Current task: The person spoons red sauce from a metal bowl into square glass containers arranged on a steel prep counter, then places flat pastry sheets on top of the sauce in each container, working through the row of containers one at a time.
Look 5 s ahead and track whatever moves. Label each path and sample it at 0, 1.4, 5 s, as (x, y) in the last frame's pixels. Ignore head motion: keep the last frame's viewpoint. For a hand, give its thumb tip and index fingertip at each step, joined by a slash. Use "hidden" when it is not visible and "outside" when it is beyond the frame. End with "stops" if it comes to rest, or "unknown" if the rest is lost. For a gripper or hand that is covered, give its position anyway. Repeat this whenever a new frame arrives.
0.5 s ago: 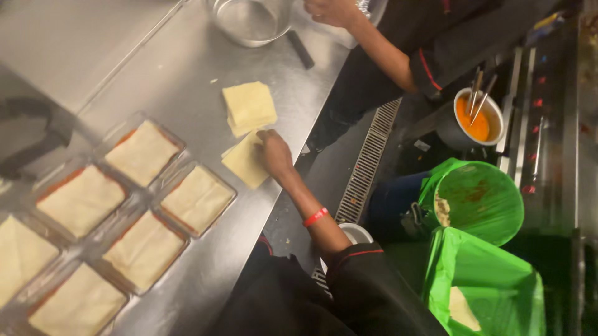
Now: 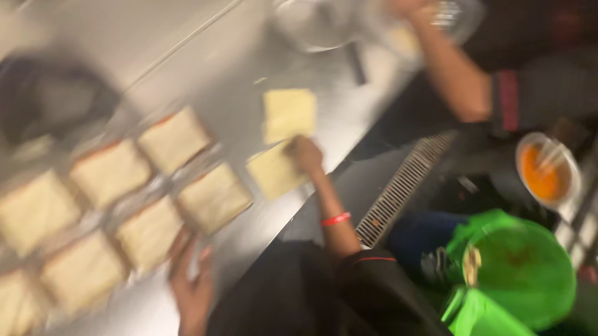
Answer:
flat pastry sheet: (277, 170) (70, 295) hidden
left hand: (205, 251)/(195, 236) (20, 317)/(32, 299) unknown
right hand: (286, 147)/(291, 144) (52, 268)/(57, 263) (205, 298)/(203, 266)

